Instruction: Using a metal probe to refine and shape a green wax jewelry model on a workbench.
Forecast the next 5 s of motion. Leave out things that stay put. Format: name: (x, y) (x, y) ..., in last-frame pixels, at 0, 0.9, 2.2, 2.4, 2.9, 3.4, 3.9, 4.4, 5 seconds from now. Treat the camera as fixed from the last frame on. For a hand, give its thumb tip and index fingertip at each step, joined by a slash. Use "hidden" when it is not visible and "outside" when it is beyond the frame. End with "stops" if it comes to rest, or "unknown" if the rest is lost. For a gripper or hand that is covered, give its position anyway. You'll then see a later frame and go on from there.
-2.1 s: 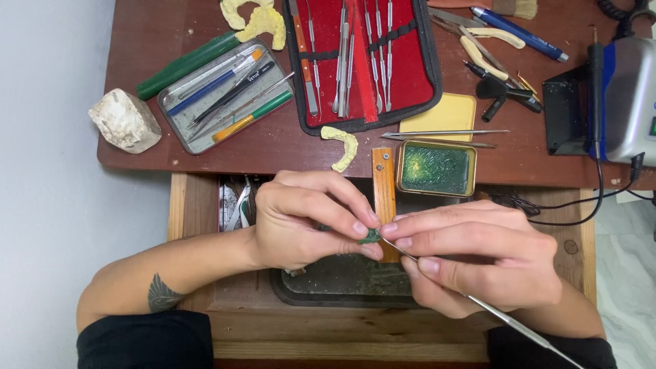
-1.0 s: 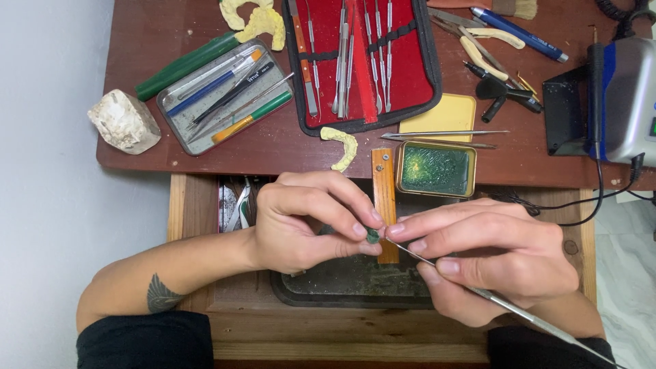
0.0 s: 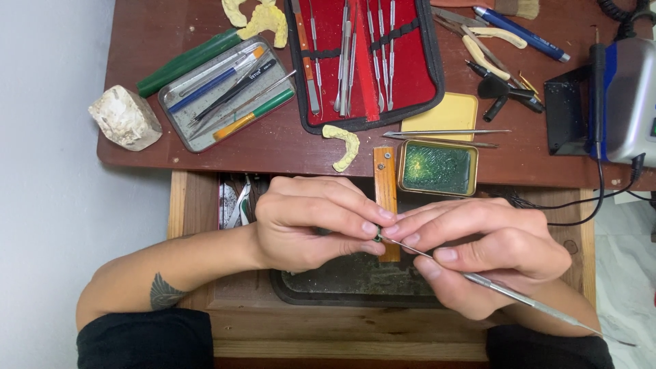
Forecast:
double-ended metal probe: (502, 289) (502, 303) (501, 298) (505, 300) (510, 298) (506, 297) (505, 290) (509, 288) (516, 286)
left hand: (382, 254)/(371, 233) (376, 248)/(368, 236) (380, 260)/(367, 235) (379, 263)/(366, 233) (381, 261)/(368, 235) (377, 252)/(372, 213) (374, 257)/(379, 216) stops
right hand: (416, 262)/(442, 260) (415, 264)/(445, 272) (408, 251)/(434, 260) (411, 252)/(436, 264) (413, 251)/(441, 263) (424, 259)/(450, 263) (417, 254)/(444, 256) (415, 246)/(441, 254) (419, 245)/(446, 252)

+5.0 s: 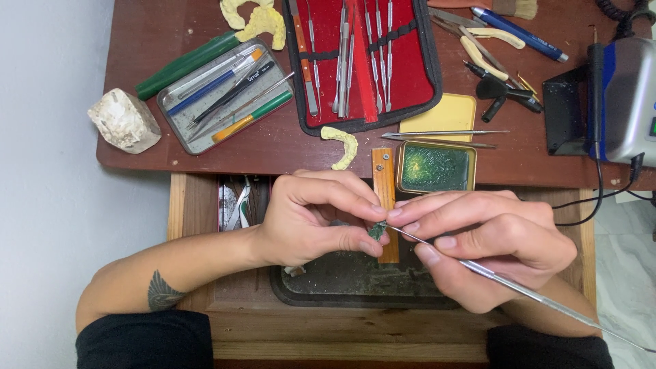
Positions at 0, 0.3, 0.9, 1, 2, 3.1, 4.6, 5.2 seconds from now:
double-ended metal probe: (512, 286) (513, 285) (514, 285) (514, 285) (509, 295) (507, 294) (500, 294) (502, 292)
right hand: (416, 245)/(443, 253) (414, 245)/(438, 250) (416, 246)/(438, 253) (417, 246)/(439, 252) (411, 247)/(435, 258) (408, 244)/(433, 255) (403, 239)/(426, 253) (401, 239)/(427, 252)

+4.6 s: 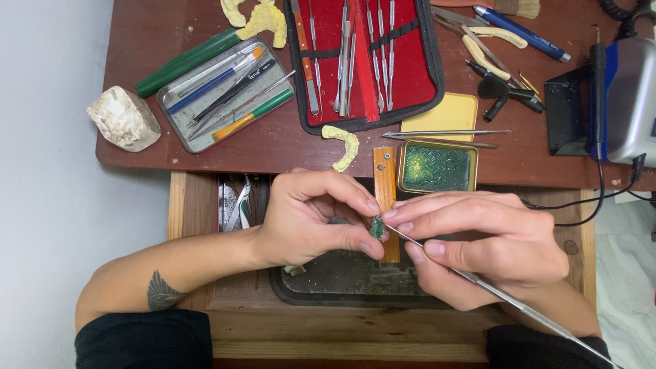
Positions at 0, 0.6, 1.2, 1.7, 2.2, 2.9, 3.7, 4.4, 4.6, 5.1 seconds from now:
left hand: (373, 255)/(371, 213) (375, 255)/(374, 214) (376, 256)/(361, 223) (378, 251)/(357, 231) (378, 253)/(360, 234) (379, 253)/(363, 237) stops
right hand: (405, 239)/(428, 254) (403, 240)/(429, 253) (412, 260)/(441, 262) (406, 260)/(433, 265) (402, 259)/(428, 259) (401, 264)/(432, 265) (399, 275)/(428, 271) (408, 269)/(437, 271) (407, 259)/(435, 262) (403, 262)/(430, 264)

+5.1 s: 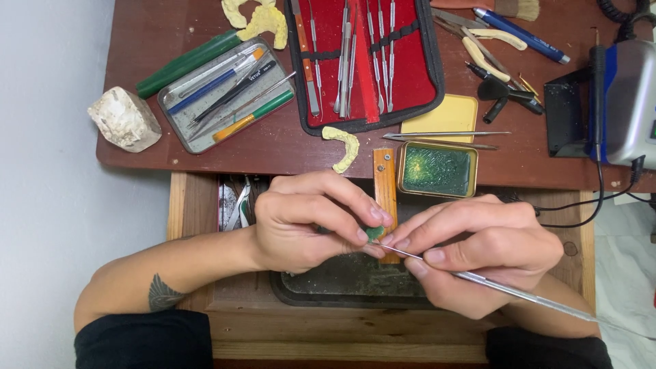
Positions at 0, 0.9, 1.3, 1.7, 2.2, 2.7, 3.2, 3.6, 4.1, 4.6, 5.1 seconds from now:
small green wax model: (374, 233) (375, 236) (374, 235) (373, 234) (373, 233) (372, 234) (373, 233) (376, 227) (379, 221) (382, 215) (372, 191)
double-ended metal probe: (509, 290) (508, 294) (506, 298) (504, 300) (504, 299) (504, 298) (508, 301) (536, 172) (385, 99) (368, 79) (368, 79)
black soft makeup brush: (503, 92) (503, 92) (503, 92) (503, 92) (503, 92) (503, 92) (503, 92) (503, 92) (503, 92) (485, 103) (468, 113)
left hand: (379, 254)/(362, 240) (379, 252)/(363, 244) (376, 249)/(362, 241) (377, 251)/(362, 240) (375, 250)/(362, 240) (373, 251)/(362, 241) (375, 250)/(362, 240) (352, 269)/(356, 272) (372, 293)/(378, 291) (382, 228)/(384, 209) (365, 197)/(362, 182)
right hand: (402, 262)/(430, 265) (405, 265)/(433, 268) (403, 265)/(429, 269) (402, 265)/(427, 269) (401, 263)/(424, 266) (394, 262)/(422, 265) (395, 264)/(423, 268) (490, 113)/(520, 114) (382, 25)/(386, 38) (502, 74)/(498, 57) (468, 131)/(468, 88)

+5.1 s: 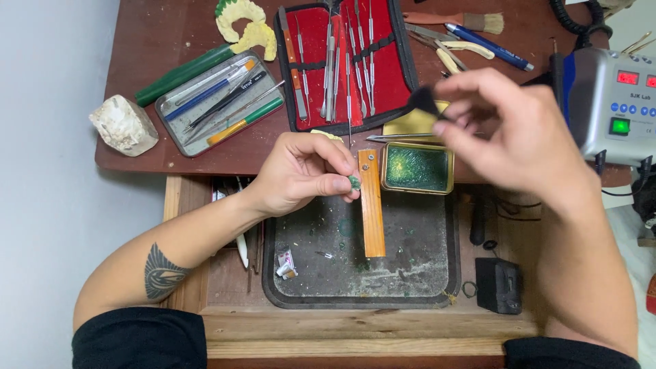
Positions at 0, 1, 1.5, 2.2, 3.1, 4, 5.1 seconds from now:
small green wax model: (355, 182) (360, 195) (363, 190) (361, 185) (307, 105) (363, 199) (372, 206)
black soft makeup brush: (439, 111) (406, 199) (382, 219) (407, 161) (451, 89) stops
small yellow dental arch cast: (328, 134) (328, 134) (328, 134) (328, 134) (333, 150) (372, 197) (369, 205)
left hand: (348, 188)/(345, 174) (354, 203)/(354, 180) (355, 196)/(357, 173) (353, 191)/(358, 168) (307, 115)/(297, 100) (361, 209)/(356, 197) (364, 226)/(367, 202)
right hand: (441, 129)/(439, 90) (402, 213)/(427, 206) (376, 237)/(394, 230) (409, 174)/(425, 164) (349, 145)/(334, 145) (381, 208)/(388, 200) (382, 220)/(433, 216)

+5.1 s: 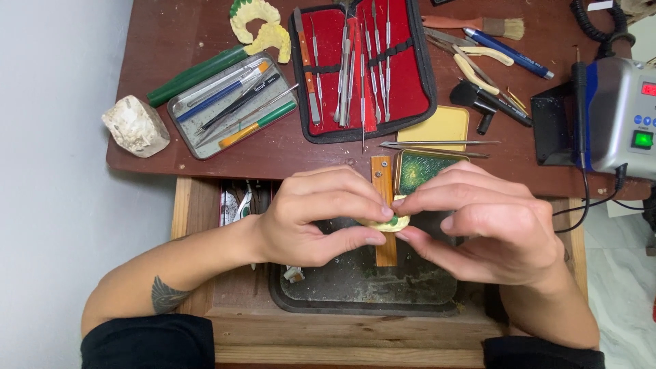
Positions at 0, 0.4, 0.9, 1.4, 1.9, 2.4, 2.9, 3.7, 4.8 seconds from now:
small green wax model: (392, 220) (395, 221) (389, 218) (383, 225) (386, 235) (381, 231) (384, 231) (386, 243) (389, 238)
small yellow dental arch cast: (395, 224) (395, 225) (389, 222) (390, 229) (378, 224) (377, 213) (387, 218) (385, 213) (384, 207)
left hand: (383, 241)/(386, 216) (388, 248)/(389, 220) (384, 235)/(382, 220) (384, 239)/(382, 220) (384, 253)/(373, 219) (374, 242)/(344, 217) (353, 246)/(356, 249) (371, 239)/(372, 225) (373, 239)/(374, 221)
right hand: (401, 235)/(456, 234) (402, 235)/(460, 233) (399, 233)/(461, 237) (397, 239)/(458, 249) (401, 240)/(453, 249) (401, 243)/(437, 190) (398, 229)/(413, 205) (382, 243)/(390, 228) (380, 230)/(393, 226)

